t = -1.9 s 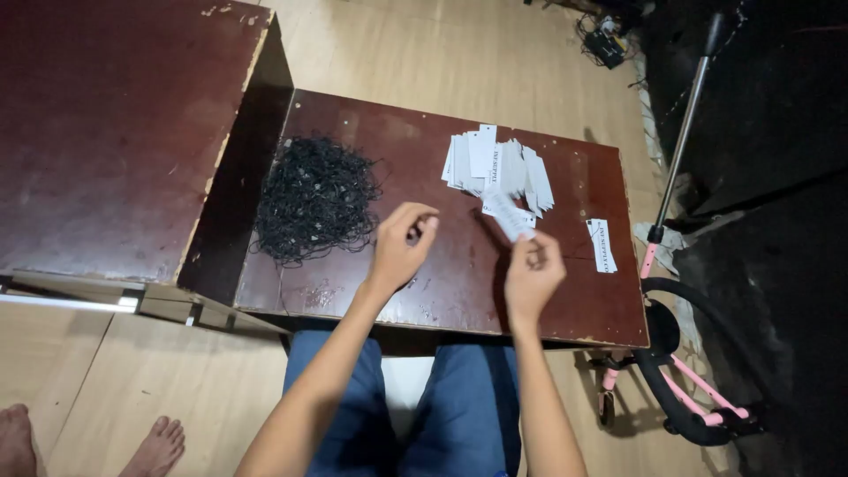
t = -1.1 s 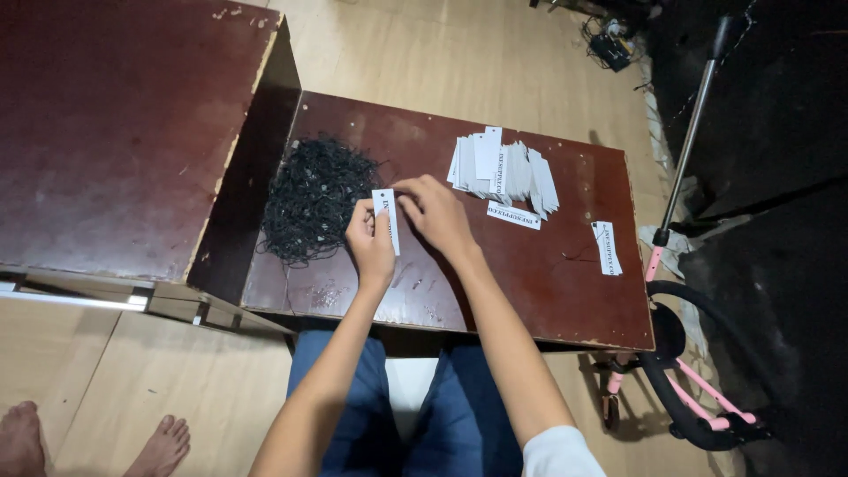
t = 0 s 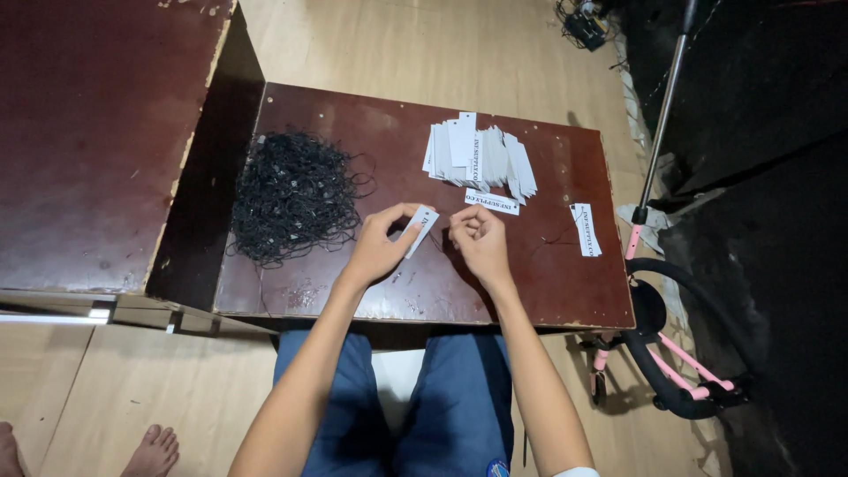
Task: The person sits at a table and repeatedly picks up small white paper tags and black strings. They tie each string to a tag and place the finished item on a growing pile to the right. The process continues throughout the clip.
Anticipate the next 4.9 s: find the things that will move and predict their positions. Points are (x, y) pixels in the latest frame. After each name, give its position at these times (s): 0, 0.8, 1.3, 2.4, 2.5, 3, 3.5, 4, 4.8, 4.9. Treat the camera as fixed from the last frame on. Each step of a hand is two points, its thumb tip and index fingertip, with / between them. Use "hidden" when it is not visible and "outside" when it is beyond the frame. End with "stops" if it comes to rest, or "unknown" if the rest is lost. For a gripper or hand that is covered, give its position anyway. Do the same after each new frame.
white paper tag: (419, 231) (418, 230) (416, 232) (409, 249) (409, 250) (421, 244) (478, 262) (491, 209) (577, 207) (578, 206)
thin black string: (448, 229) (433, 228) (433, 227) (427, 231) (427, 231) (422, 229) (440, 237) (450, 227) (559, 234) (557, 235)
left hand: (423, 223)/(426, 221) (424, 224)/(425, 217) (423, 226)/(425, 216) (425, 223)/(431, 219) (425, 222)/(430, 216) (395, 203)/(402, 202) (377, 194)/(382, 194) (402, 218)/(401, 218) (398, 210)/(402, 209) (401, 210)/(406, 209)
right hand: (452, 225)/(453, 221) (446, 229)/(427, 223) (443, 221)/(442, 213) (431, 231)/(428, 229) (429, 228)/(429, 221) (451, 228)/(450, 227) (502, 238)/(498, 242) (521, 201)/(517, 203) (599, 197)/(603, 195) (605, 194)/(608, 199)

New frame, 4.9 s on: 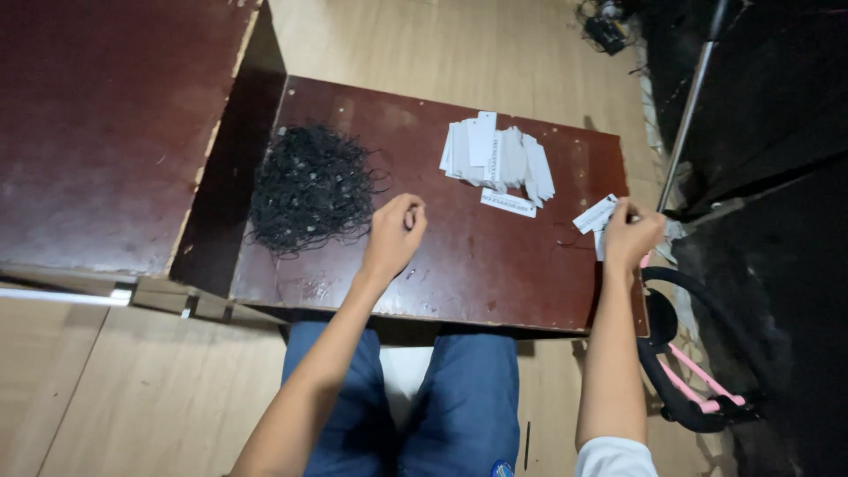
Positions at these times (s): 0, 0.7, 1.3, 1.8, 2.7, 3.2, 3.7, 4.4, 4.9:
thin black string: hidden (363, 142) (454, 208) (457, 218) (462, 222) (457, 228) (463, 215) (501, 219) (498, 223)
left hand: (417, 210)/(423, 209) (377, 156)/(385, 158) (449, 218)/(448, 198) (453, 226)/(456, 208) (454, 227)/(458, 219) (451, 230)/(450, 210) (447, 201)/(449, 196) (475, 162)/(469, 157) (455, 154)/(465, 145)
right hand: (623, 202)/(625, 207) (641, 210)/(638, 214) (479, 216)/(477, 198) (471, 211)/(480, 189) (489, 222)/(493, 200) (460, 231)/(457, 225) (478, 222)/(478, 216) (506, 213)/(511, 207) (507, 213)/(511, 208)

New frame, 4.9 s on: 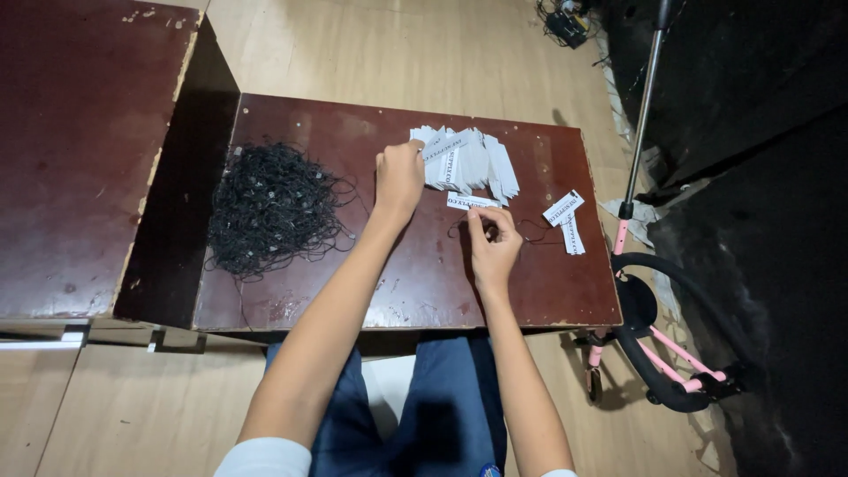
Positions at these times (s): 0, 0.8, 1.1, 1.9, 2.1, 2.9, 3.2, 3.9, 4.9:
white paper tag: (444, 146) (425, 220) (422, 226) (426, 243) (419, 249) (414, 251) (425, 251) (480, 218) (553, 213)
thin black string: (461, 224) (455, 220) (450, 222) (442, 222) (437, 228) (426, 226) (414, 227) (437, 217) (539, 236)
left hand: (415, 158)/(424, 148) (426, 233)/(436, 212) (424, 236)/(440, 218) (426, 216)/(443, 220) (429, 226)/(442, 209) (417, 213)/(423, 204) (376, 188)/(381, 183) (384, 195)/(388, 193) (400, 204)/(399, 203)
right hand: (469, 213)/(473, 208) (456, 214)/(458, 213) (447, 221)/(452, 219) (445, 225)/(449, 225) (437, 232)/(445, 228) (432, 236)/(434, 224) (452, 234)/(452, 230) (517, 209)/(509, 212) (571, 201)/(583, 201)

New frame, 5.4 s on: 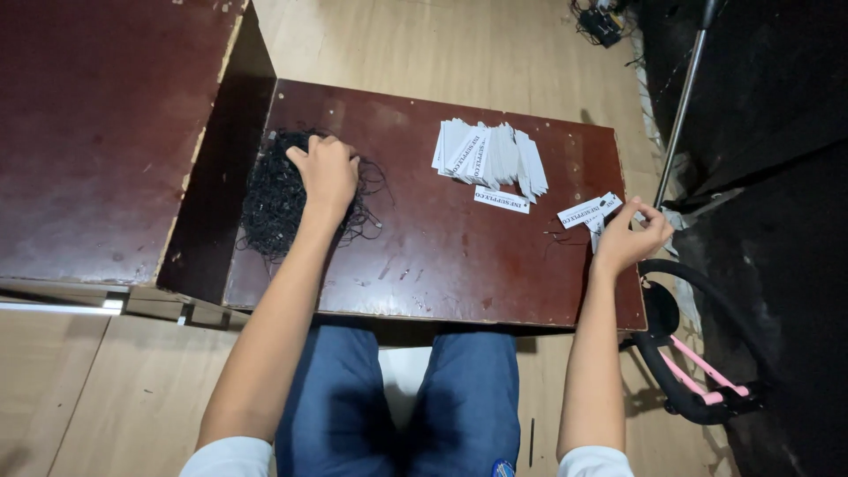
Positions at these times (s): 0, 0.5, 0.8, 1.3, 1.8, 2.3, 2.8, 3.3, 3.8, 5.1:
white paper tag: (464, 152) (464, 152) (464, 152) (464, 152) (464, 152) (463, 151) (469, 146) (448, 196) (450, 202) (447, 228)
thin black string: hidden (365, 158) (383, 174) (387, 188) (466, 211) (488, 198) (493, 199) (475, 199) (473, 201) (462, 209)
left hand: (355, 161)/(354, 160) (364, 151)/(365, 151) (374, 161)/(376, 163) (367, 174)/(369, 141) (430, 209)/(433, 208) (457, 162)/(450, 152) (453, 159)/(455, 154) (435, 204)/(446, 177) (438, 208)/(452, 193) (452, 201)/(465, 205)
right hand: (635, 200)/(636, 209) (625, 199)/(622, 204) (437, 200)/(441, 193) (398, 197)/(401, 197) (540, 182)/(530, 188) (490, 195)/(492, 183) (494, 191)/(495, 190) (479, 196)/(475, 193) (474, 198)/(468, 198) (464, 213)/(462, 217)

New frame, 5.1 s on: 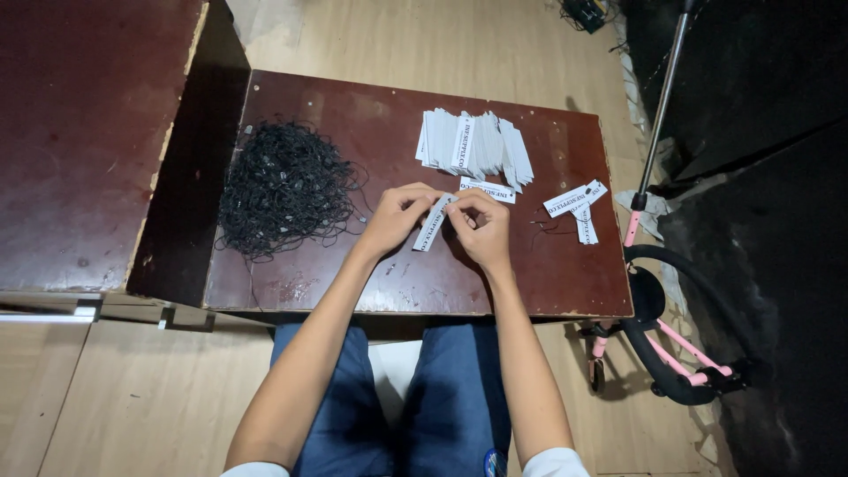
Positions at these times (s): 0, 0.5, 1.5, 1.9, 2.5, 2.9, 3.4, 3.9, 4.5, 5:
white paper tag: (432, 223) (442, 237) (469, 212) (484, 195) (445, 198) (491, 186) (571, 192) (560, 194) stops
thin black string: (447, 203) (443, 209) (437, 183) (443, 184) (473, 193) (515, 199) (573, 210) hidden hidden hidden
left hand: (436, 194)/(450, 198) (439, 206)/(451, 196) (376, 167)/(383, 163) (386, 179)/(394, 178) (438, 200)/(443, 188) (413, 180)/(419, 173) (415, 184)/(422, 178) (433, 207)/(430, 205) (419, 205)/(419, 200) (426, 202)/(424, 189)
right hand: (449, 206)/(447, 210) (443, 211)/(443, 217) (492, 191)/(492, 184) (500, 182)/(500, 179) (472, 189)/(476, 186) (515, 190)/(527, 181) (587, 207)/(592, 206) (435, 166)/(433, 157) (359, 164)/(360, 167) (360, 155)/(357, 153)

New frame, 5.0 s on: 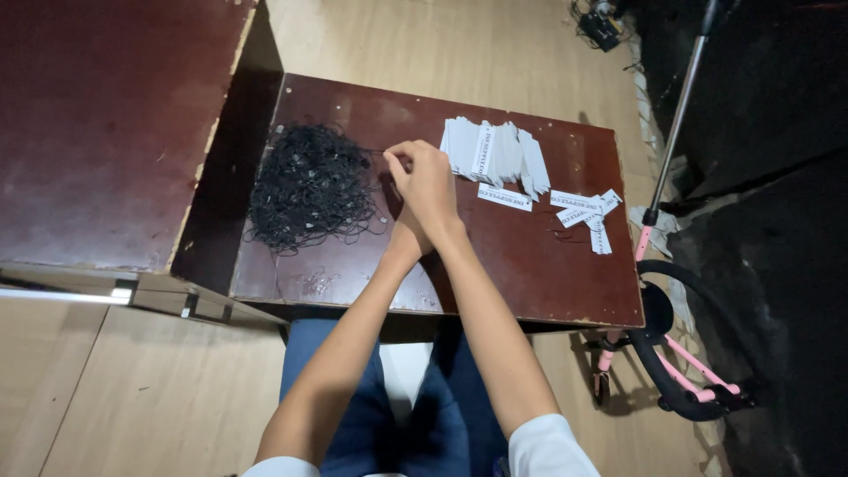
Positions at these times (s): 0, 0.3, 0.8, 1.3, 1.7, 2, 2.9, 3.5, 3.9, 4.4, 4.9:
white paper tag: (482, 151) (482, 151) (482, 151) (482, 151) (482, 151) (482, 151) (483, 147) (478, 164) (461, 207) (451, 228) (447, 237)
thin black string: (384, 158) (439, 169) (457, 194) (471, 196) (447, 197) (456, 198) (489, 207) (490, 203) (479, 205) (468, 209) (467, 216)
left hand: (447, 206)/(446, 193) (436, 193)/(444, 183) (457, 198)/(463, 188) (451, 193)/(452, 191) (443, 201)/(444, 215) (432, 189)/(435, 178) (485, 168)/(470, 163) (473, 173)/(475, 158) (459, 218)/(476, 193) (464, 203)/(469, 207) (463, 214)/(470, 207)
right hand: (388, 157)/(386, 156) (449, 153)/(445, 153) (452, 200)/(450, 192) (497, 199)/(493, 190) (448, 193)/(454, 191) (461, 193)/(457, 195) (493, 201)/(500, 195) (495, 199)/(501, 192) (481, 202)/(484, 197) (469, 209)/(474, 205) (466, 219)/(471, 215)

